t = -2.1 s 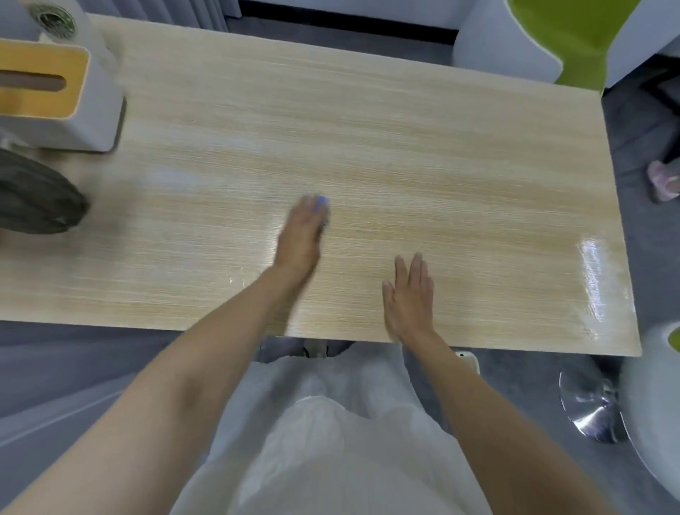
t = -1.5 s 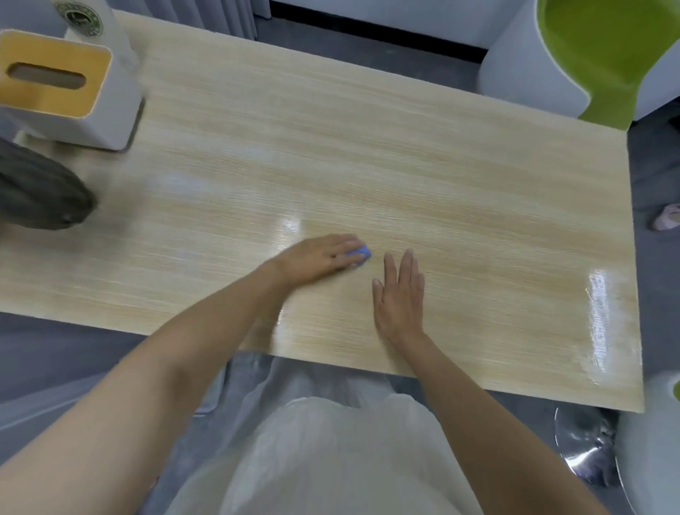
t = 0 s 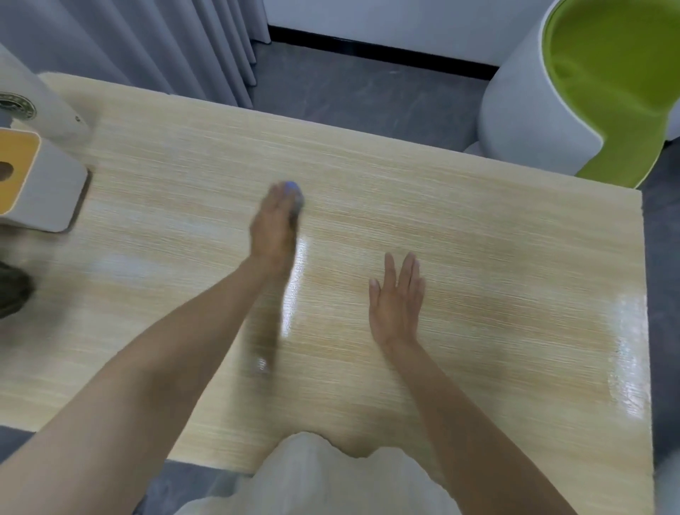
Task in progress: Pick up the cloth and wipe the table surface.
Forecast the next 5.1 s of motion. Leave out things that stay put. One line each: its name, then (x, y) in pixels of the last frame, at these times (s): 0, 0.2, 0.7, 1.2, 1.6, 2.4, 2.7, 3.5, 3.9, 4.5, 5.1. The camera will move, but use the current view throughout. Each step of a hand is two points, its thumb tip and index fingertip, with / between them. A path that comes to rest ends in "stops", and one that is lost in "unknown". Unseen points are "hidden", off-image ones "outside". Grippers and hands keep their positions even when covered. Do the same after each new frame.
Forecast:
blue and white cloth: (291, 193) (336, 220) (272, 144) (348, 135) (331, 121) (177, 111) (205, 141) (251, 252) (232, 309) (156, 270) (180, 324)
left hand: (311, 202)/(292, 191) (327, 232)/(336, 219) (282, 146)/(284, 150) (357, 137)/(348, 133) (341, 122)/(333, 121) (187, 124)/(180, 115) (217, 156)/(222, 150) (245, 272)/(261, 254) (221, 323)/(242, 309) (160, 290)/(172, 265) (186, 349)/(198, 327)
right hand: (377, 278)/(393, 253) (382, 262)/(398, 238) (365, 235)/(378, 210) (365, 235)/(378, 210) (363, 233)/(378, 209) (293, 250)/(312, 230) (293, 269)/(311, 243) (291, 325)/(311, 298) (288, 358)/(309, 330) (290, 401)/(312, 371) (271, 417)/(292, 383)

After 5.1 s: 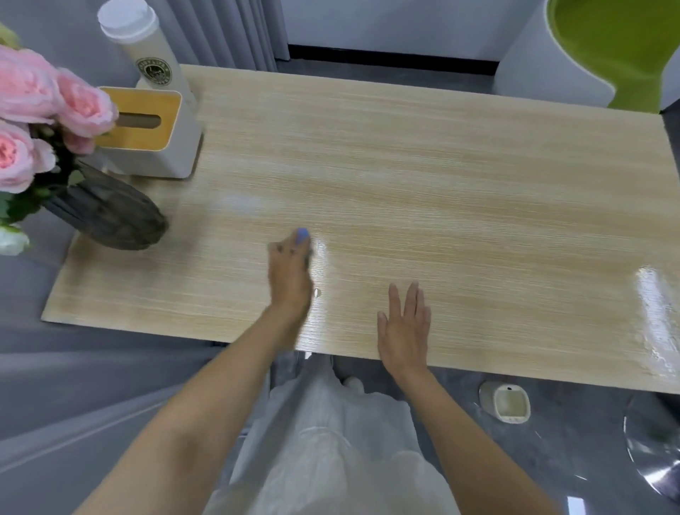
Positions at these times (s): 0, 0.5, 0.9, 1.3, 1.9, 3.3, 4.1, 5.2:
blue and white cloth: (302, 236) (349, 288) (284, 273) (205, 285) (312, 322) (256, 289) (242, 207) (264, 122)
left hand: (307, 257)/(316, 239) (338, 298)/(351, 288) (283, 299)/(292, 278) (215, 310)/(216, 286) (309, 345)/(317, 328) (256, 305)/(260, 283) (255, 229)/(251, 205) (279, 134)/(282, 128)
right hand: (386, 309)/(398, 282) (383, 322)/(396, 293) (376, 334)/(388, 305) (361, 338)/(371, 307) (361, 339)/(370, 310) (282, 303)/(291, 276) (280, 259)/(294, 238) (321, 166)/(327, 146)

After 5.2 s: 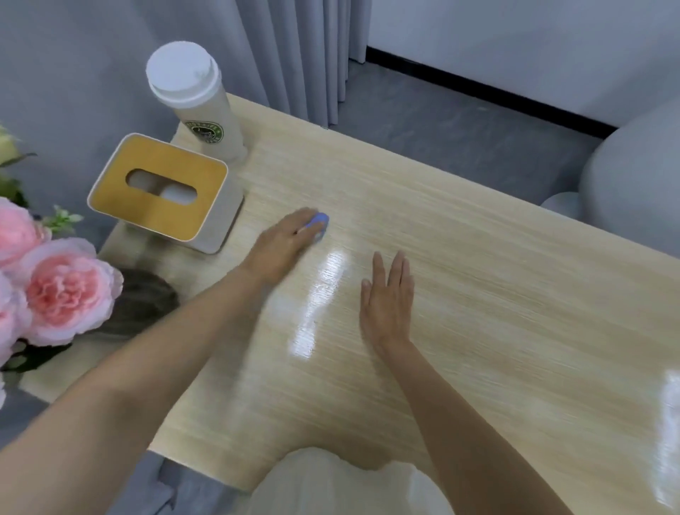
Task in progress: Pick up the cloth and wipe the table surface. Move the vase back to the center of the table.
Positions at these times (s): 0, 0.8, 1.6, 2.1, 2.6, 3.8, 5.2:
blue and white cloth: (318, 222) (332, 169) (390, 211) (367, 321) (322, 435) outside hidden
dark glass vase with flowers: (133, 303) (133, 303) (133, 303) (133, 303) (133, 303) (133, 303) (116, 292)
left hand: (332, 244)/(337, 231) (340, 174)/(336, 161) (388, 224)/(390, 215) (359, 340)/(371, 325) (299, 458)/(307, 464) outside (104, 338)/(73, 298)
right hand: (371, 278)/(384, 251) (369, 281)/(380, 259) (379, 286)/(402, 268) (372, 383)/(396, 356) (340, 492)/(365, 459) outside (131, 345)/(161, 278)

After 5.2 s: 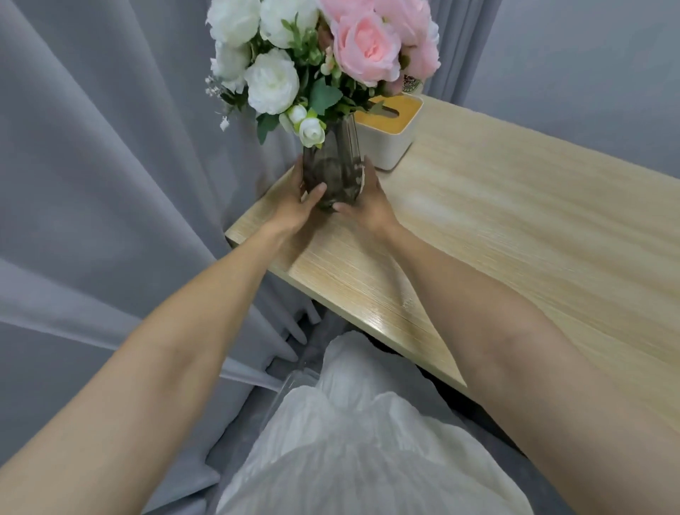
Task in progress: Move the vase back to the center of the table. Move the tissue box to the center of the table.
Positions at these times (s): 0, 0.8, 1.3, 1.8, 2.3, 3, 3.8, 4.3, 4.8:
dark glass vase with flowers: (334, 162) (393, 134) outside outside outside outside stops
white tissue box with wooden lid: (387, 130) (387, 130) (387, 130) (387, 130) (387, 130) (387, 130) (387, 130) (372, 115) (385, 127)
left hand: (326, 184)/(308, 156) (395, 146)/(363, 118) outside outside outside outside (408, 170)/(398, 153) (329, 132)/(328, 113) (337, 133)/(343, 134)
right hand: (331, 206)/(367, 160) (384, 163)/(425, 137) outside outside outside outside (443, 191)/(470, 174) (391, 146)/(408, 122) (415, 157)/(422, 122)

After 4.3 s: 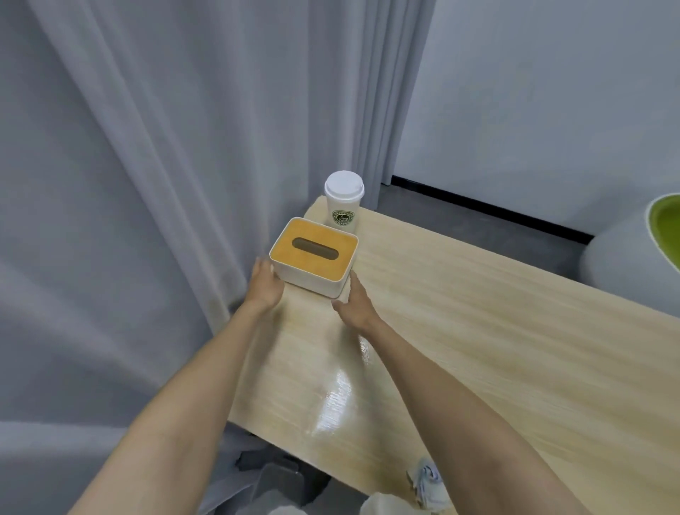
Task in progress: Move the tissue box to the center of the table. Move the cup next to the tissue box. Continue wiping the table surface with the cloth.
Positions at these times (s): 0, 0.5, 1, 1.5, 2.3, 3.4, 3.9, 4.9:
white tissue box with wooden lid: (314, 257) (326, 266) (467, 337) (539, 374) stops
tall white lidded cup: (343, 204) (343, 204) (343, 204) (343, 204) (343, 204) (495, 272) stops
left hand: (277, 279)/(274, 257) (285, 274)/(290, 269) (419, 333)/(434, 327) (480, 365)/(482, 324) (337, 212)/(327, 174) (516, 271)/(513, 239) (502, 279)/(500, 243) (429, 485)/(427, 471)
right hand: (334, 301)/(346, 271) (356, 306)/(359, 267) (479, 383)/(501, 364) (484, 412)/(515, 363) (364, 220)/(362, 176) (512, 288)/(533, 254) (520, 297)/(535, 260) (464, 498)/(479, 460)

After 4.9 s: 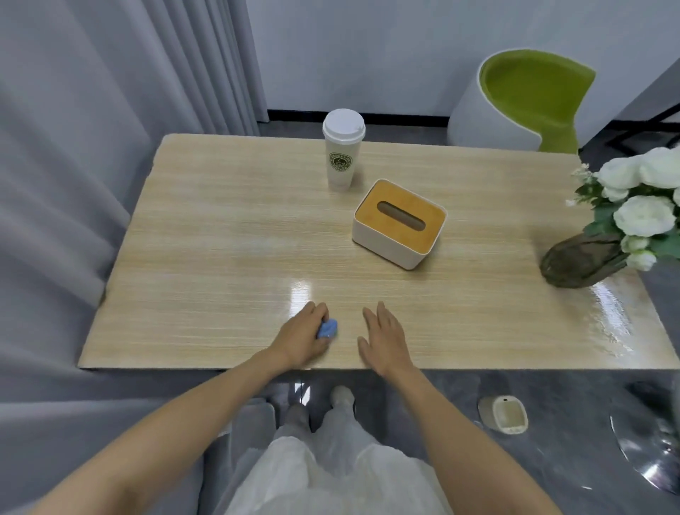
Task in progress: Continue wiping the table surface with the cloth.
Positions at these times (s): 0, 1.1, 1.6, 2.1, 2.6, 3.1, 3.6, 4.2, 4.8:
blue and white cloth: (327, 330) (222, 336) (165, 351) (122, 334) (138, 319) (212, 299) (258, 309) (213, 269) (201, 217)
left hand: (328, 337)/(322, 326) (224, 367)/(228, 342) (171, 363)/(171, 342) (120, 346)/(118, 330) (128, 346)/(132, 320) (202, 323)/(209, 298) (228, 319)/(246, 302) (202, 279)/(212, 263) (211, 214)/(204, 210)
right hand: (361, 335)/(368, 304) (332, 326)/(331, 300) (295, 333)/(290, 308) (263, 331)/(266, 307) (257, 330)/(269, 314) (263, 327)/(270, 308) (268, 307)/(280, 287) (271, 285)/(283, 266) (297, 252)/(303, 236)

